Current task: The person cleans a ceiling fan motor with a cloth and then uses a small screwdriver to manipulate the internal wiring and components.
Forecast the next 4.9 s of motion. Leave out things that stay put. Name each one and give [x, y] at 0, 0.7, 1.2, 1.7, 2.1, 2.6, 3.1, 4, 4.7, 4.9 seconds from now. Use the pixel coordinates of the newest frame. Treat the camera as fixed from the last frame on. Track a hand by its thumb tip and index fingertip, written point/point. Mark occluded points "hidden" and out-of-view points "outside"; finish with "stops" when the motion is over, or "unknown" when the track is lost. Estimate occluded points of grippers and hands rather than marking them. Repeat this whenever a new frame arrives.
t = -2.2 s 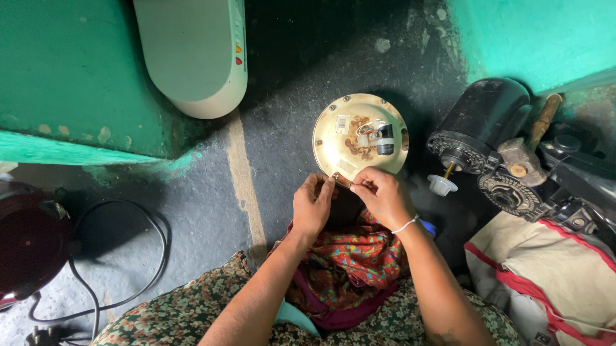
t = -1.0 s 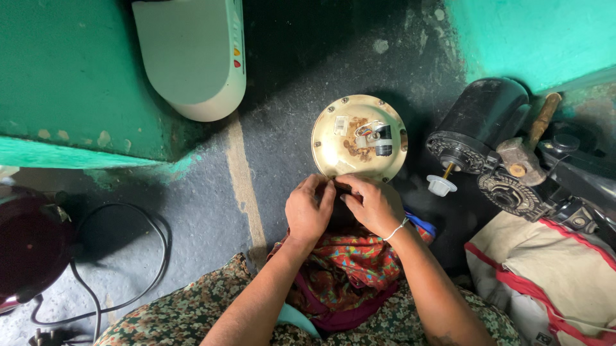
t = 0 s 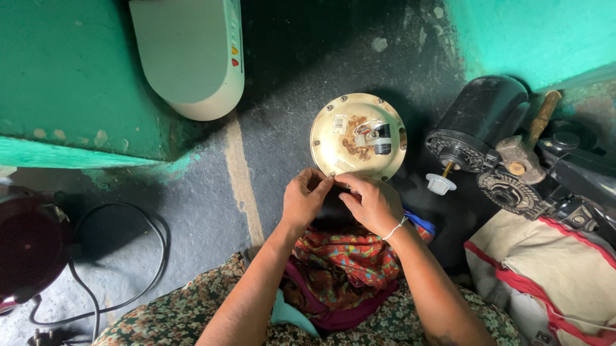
small metal screw: hidden hidden [333, 178] [354, 184] [352, 174] [350, 175] [295, 175] hidden hidden hidden
left hand: [330, 179]/[325, 184] [331, 185]/[324, 175] [332, 184]/[327, 180] [332, 185]/[327, 175] [335, 186]/[331, 172] [347, 182]/[347, 176] [313, 168]/[309, 161] [323, 176]/[322, 165] stops
right hand: [341, 196]/[337, 179] [341, 196]/[336, 179] [342, 195]/[337, 176] [352, 191]/[343, 179] [358, 177]/[351, 169] [358, 176]/[355, 167] [348, 177]/[346, 172] [330, 179]/[325, 170] [332, 182]/[324, 176] [325, 182]/[324, 176]

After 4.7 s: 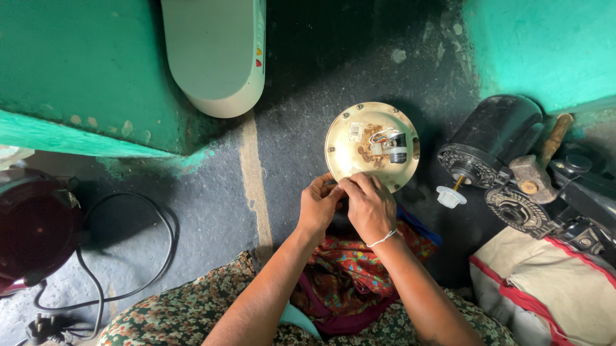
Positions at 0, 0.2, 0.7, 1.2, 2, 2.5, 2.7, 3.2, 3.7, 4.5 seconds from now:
right hand: [349, 189]/[342, 183] [344, 189]/[343, 183] [353, 191]/[347, 181] [351, 192]/[346, 186] [354, 188]/[351, 185] [352, 189]/[349, 180] [355, 187]/[357, 181] [354, 187]/[355, 183] [353, 187]/[354, 180] [345, 187]/[354, 187]

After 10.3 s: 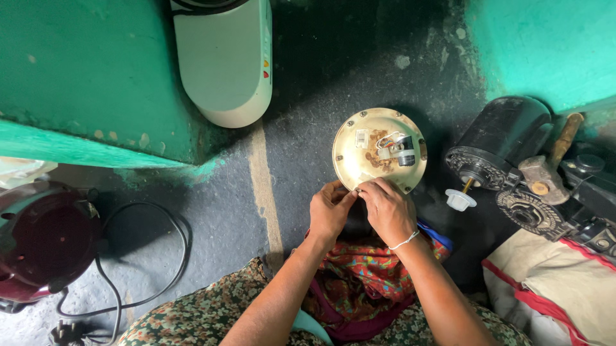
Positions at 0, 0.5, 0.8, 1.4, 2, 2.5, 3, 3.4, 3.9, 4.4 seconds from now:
right hand: [363, 193]/[362, 187] [364, 194]/[359, 190] [362, 197]/[356, 190] [363, 197]/[355, 190] [358, 196]/[353, 191] [362, 199]/[354, 193] [356, 193]/[360, 191] [349, 193]/[363, 193] [354, 194]/[363, 194] [357, 195]/[358, 192]

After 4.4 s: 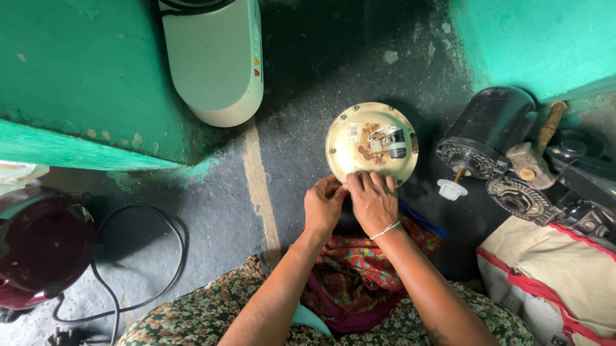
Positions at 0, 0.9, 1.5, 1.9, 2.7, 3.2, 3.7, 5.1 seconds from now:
left hand: [347, 185]/[339, 176] [330, 173]/[334, 161] [337, 168]/[330, 165] [339, 169]/[336, 164] [328, 158]/[326, 150] [317, 157]/[320, 157] [329, 163]/[334, 165] [330, 163]/[336, 169]
right hand: [350, 186]/[351, 183] [383, 168]/[405, 138] [377, 169]/[402, 141] [376, 169]/[400, 141] [377, 168]/[401, 141] [370, 186]/[370, 168] [347, 199]/[345, 166] [345, 198]/[343, 171]

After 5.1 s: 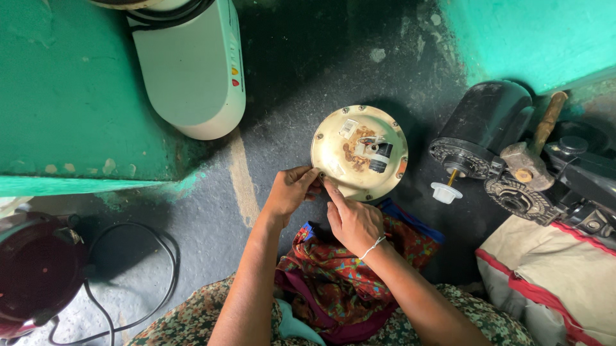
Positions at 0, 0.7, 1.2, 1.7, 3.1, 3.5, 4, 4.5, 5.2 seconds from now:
left hand: [315, 169]/[323, 174] [291, 165]/[298, 150] [311, 168]/[317, 163] [288, 147]/[297, 148] [289, 159]/[319, 162] stops
right hand: [330, 204]/[327, 177] [334, 200]/[332, 182] [335, 199]/[333, 181] [352, 182]/[350, 172] [326, 184]/[322, 173] [330, 177]/[325, 171] [331, 177]/[328, 177] [322, 180]/[323, 173] [327, 180]/[330, 177]

